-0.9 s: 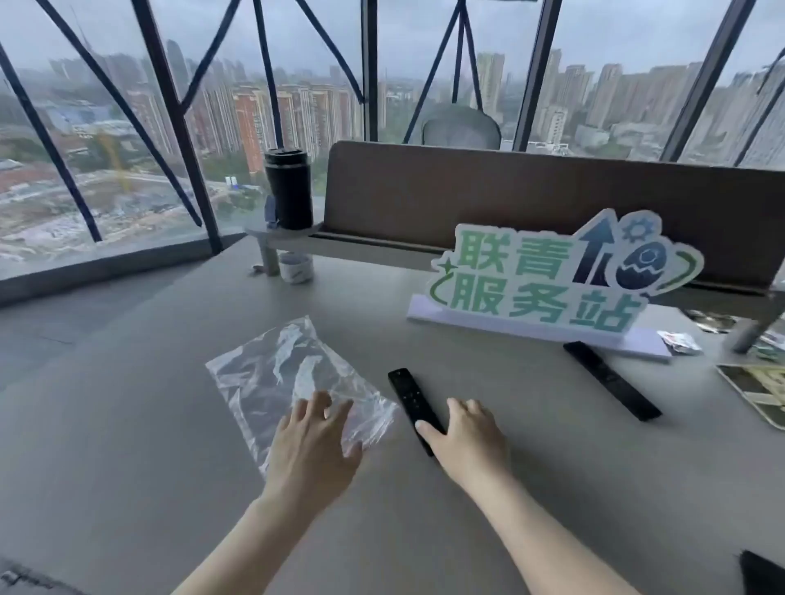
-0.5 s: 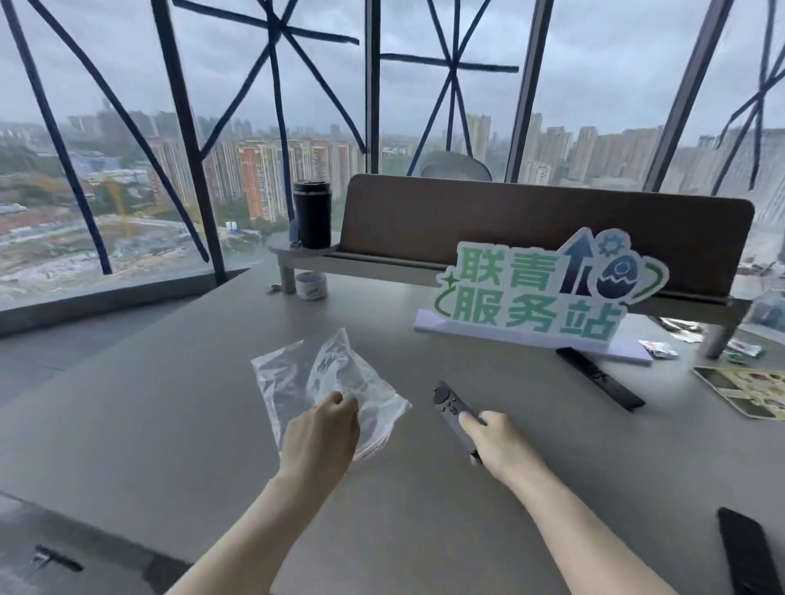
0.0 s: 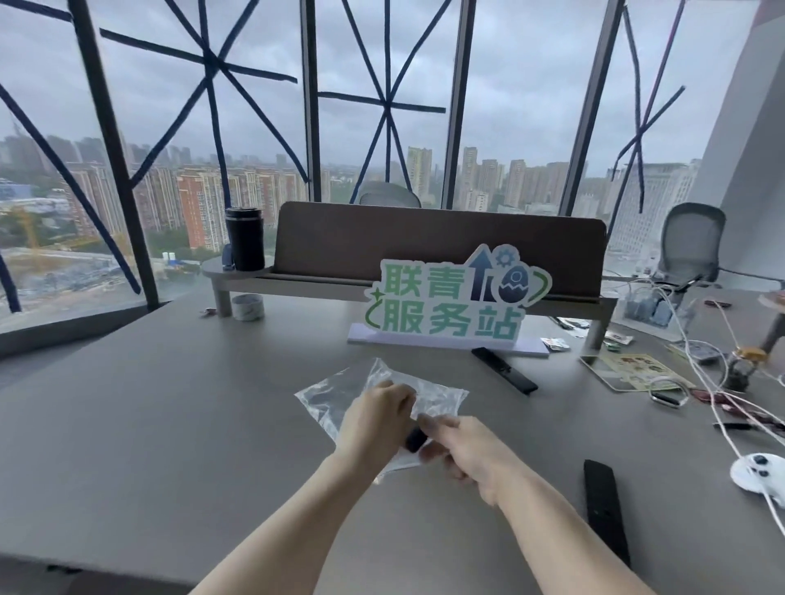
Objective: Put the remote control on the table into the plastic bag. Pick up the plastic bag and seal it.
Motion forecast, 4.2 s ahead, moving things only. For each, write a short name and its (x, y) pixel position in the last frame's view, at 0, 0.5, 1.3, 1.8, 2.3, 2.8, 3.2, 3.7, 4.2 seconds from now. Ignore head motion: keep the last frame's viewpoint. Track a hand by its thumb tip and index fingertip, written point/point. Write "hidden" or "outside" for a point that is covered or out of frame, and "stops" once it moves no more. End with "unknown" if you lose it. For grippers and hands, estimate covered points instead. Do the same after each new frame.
clear plastic zip bag: (378, 411) (399, 423) (410, 433) (416, 415) (417, 419) (413, 424) (409, 436) (425, 431) (477, 421)
black remote control: (413, 438) (398, 427) (398, 427) (398, 427) (398, 427) (398, 427) (393, 429) (414, 444) (431, 478)
black remote control: (605, 512) (605, 512) (466, 435) (442, 412) (442, 412) (426, 418) (413, 422) (427, 437) (452, 465)
long black remote control: (504, 371) (504, 371) (504, 371) (504, 371) (514, 382) (499, 439) (441, 443) (441, 448) (487, 488)
left hand: (404, 398)/(403, 411) (443, 418)/(447, 424) (459, 414)/(461, 418) (465, 371)/(470, 373) (467, 391)/(471, 396) (476, 405)/(478, 413) (479, 479)/(472, 462) (383, 454)/(384, 435) (428, 315)/(418, 317)
right hand: (419, 414)/(419, 445) (601, 495)/(649, 540) (502, 428)/(489, 448) (539, 384)/(539, 391) (537, 386)/(540, 405) (527, 439)/(523, 467) (491, 443)/(494, 415) (516, 416)/(496, 421) (560, 305)/(550, 308)

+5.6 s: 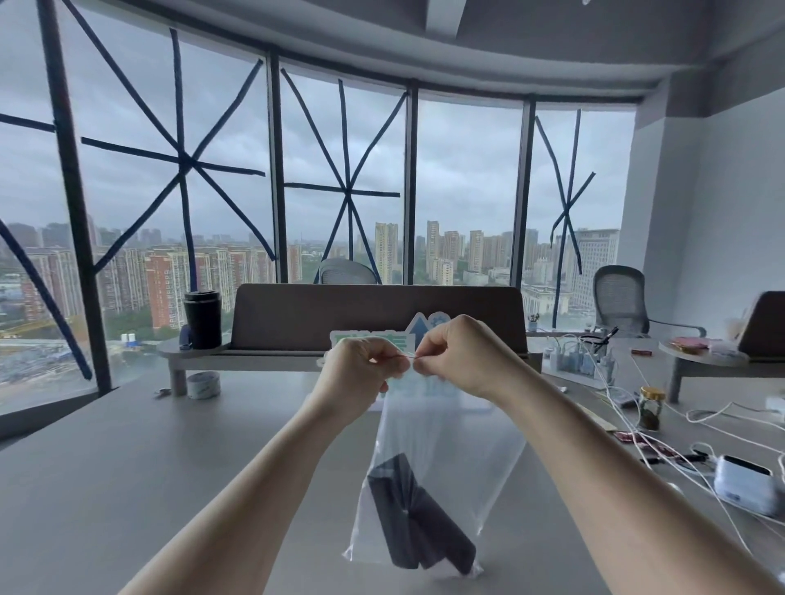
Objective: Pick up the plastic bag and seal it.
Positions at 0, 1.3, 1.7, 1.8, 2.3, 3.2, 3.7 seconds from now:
clear plastic zip bag: (429, 460) (422, 461) (422, 459) (423, 460) (384, 449) (248, 400) (226, 423)
black remote control: (390, 518) (382, 515) (382, 518) (382, 515) (336, 498) (223, 443) (230, 430)
black remote control: (412, 508) (405, 508) (405, 509) (405, 508) (358, 492) (240, 434) (238, 419)
long black remote control: (440, 531) (436, 535) (436, 535) (436, 534) (390, 526) (264, 449) (245, 412)
left hand: (406, 363)/(407, 365) (397, 357)/(398, 365) (398, 356)/(399, 361) (395, 356)/(396, 364) (334, 347)/(339, 350) (194, 338)/(201, 332) (166, 429)/(171, 431)
right hand: (410, 366)/(416, 371) (405, 357)/(411, 372) (398, 360)/(398, 369) (402, 360)/(406, 371) (446, 370)/(449, 384) (296, 321)/(305, 334) (257, 434)/(264, 441)

